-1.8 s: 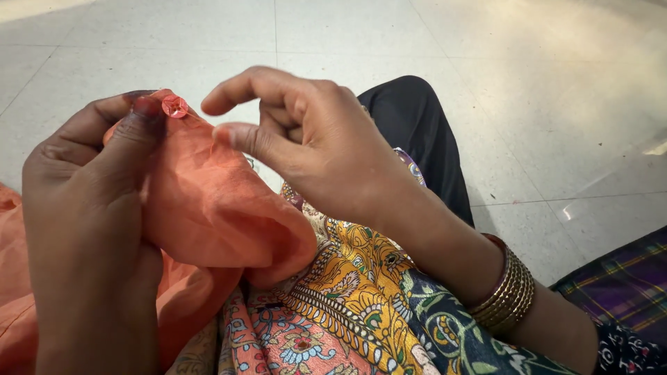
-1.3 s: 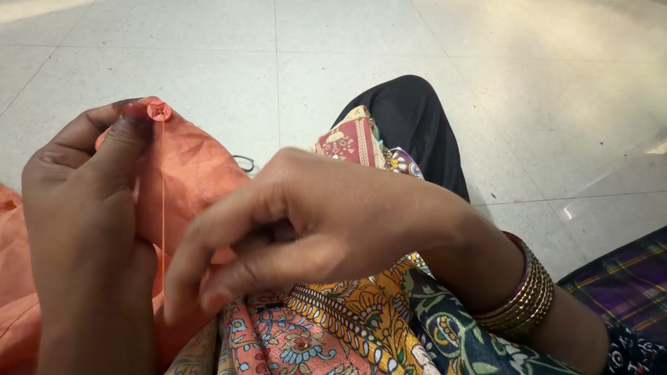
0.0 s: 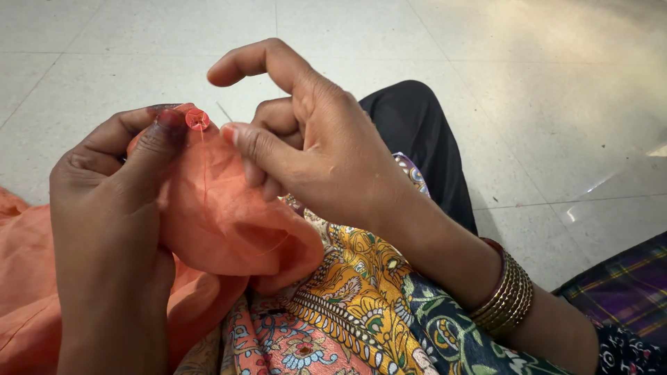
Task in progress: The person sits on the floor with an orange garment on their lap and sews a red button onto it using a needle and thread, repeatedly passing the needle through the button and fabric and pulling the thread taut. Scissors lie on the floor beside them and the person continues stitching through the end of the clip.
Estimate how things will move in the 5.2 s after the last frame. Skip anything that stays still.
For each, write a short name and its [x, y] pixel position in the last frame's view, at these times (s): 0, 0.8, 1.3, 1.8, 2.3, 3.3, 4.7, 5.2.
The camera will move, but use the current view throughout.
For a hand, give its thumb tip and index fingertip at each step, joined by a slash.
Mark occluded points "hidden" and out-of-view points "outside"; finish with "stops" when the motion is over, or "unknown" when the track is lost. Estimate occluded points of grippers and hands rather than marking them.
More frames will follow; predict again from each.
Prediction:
orange garment: [219, 217] [224, 226] [228, 223] [232, 223] [227, 223] [239, 228] [239, 231] [234, 233]
small red button: [197, 120] [216, 125] [227, 126] [229, 122] [221, 127] hidden hidden [223, 154]
threaded sewing needle: [225, 115] [222, 133] [230, 131] hidden hidden hidden [256, 124] hidden
left hand: [171, 115]/[182, 114] [193, 121]/[201, 116] [205, 124]/[214, 121] [216, 127]/[217, 118] [202, 127]/[210, 122] [228, 161]/[232, 139] [229, 162]/[231, 165] [195, 140]/[212, 147]
right hand: [230, 132]/[218, 79] [228, 146]/[211, 85] [236, 142]/[217, 83] [240, 126]/[224, 86] [230, 131]/[233, 86] [251, 110]/[224, 137] [263, 111]/[247, 129] [251, 133]/[231, 144]

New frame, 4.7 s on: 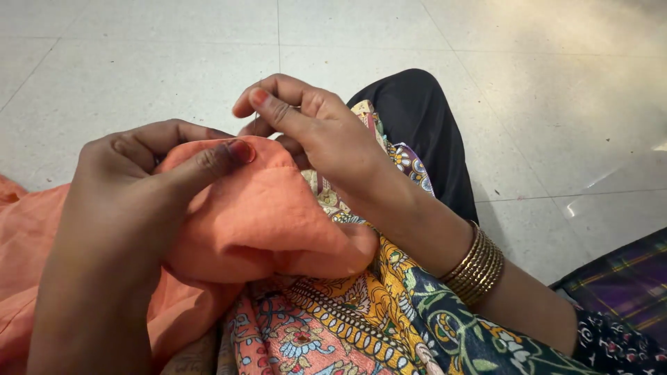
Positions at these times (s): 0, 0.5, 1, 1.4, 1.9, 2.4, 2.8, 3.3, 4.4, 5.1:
orange garment: [238, 224] [232, 226] [225, 222] [229, 224] [237, 227] [237, 220] [244, 220] [244, 221] [236, 216] [231, 212]
small red button: hidden [221, 146] [203, 137] [208, 141] [205, 146] [196, 132] [206, 139] [203, 140] [208, 122] [217, 96]
threaded sewing needle: [255, 117] hidden hidden hidden hidden hidden hidden hidden hidden [233, 102]
left hand: [228, 155]/[230, 158] [193, 132]/[210, 139] [175, 122]/[194, 131] [185, 125]/[205, 135] [189, 130]/[201, 138] [185, 124]/[196, 136] [189, 124]/[206, 143] [194, 112]/[230, 118] [189, 117]/[211, 133] [199, 116]/[226, 113]
right hand: [262, 103]/[246, 121] [250, 125]/[230, 136] [256, 134]/[233, 132] [256, 140]/[231, 132] [257, 139]/[239, 133] [251, 123]/[230, 120] [257, 115]/[233, 114] [249, 120]/[238, 112] [246, 114]/[252, 47] [241, 118]/[240, 92]

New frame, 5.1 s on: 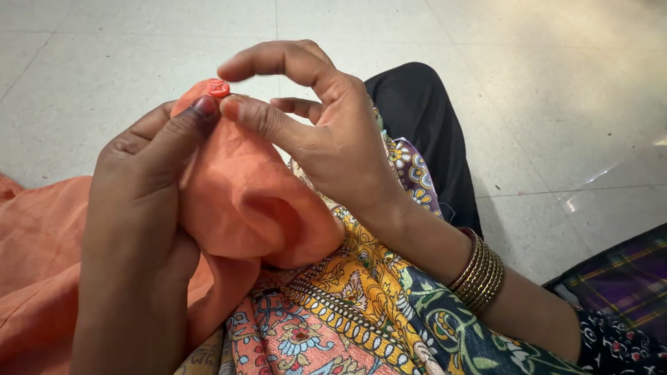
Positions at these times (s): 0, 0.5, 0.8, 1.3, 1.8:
orange garment: [231, 208] [226, 206] [232, 204] [233, 209] [214, 204]
small red button: [217, 89] [201, 80] [217, 83] [209, 92] [182, 82]
left hand: [198, 109]/[226, 106] [184, 86]/[223, 77] [196, 107]/[225, 108] [187, 103]/[208, 102] [168, 95]/[192, 100]
right hand: [242, 112]/[240, 85] [235, 139]/[236, 64] [238, 119]/[240, 80] [242, 117]/[240, 109] [225, 91]/[236, 124]

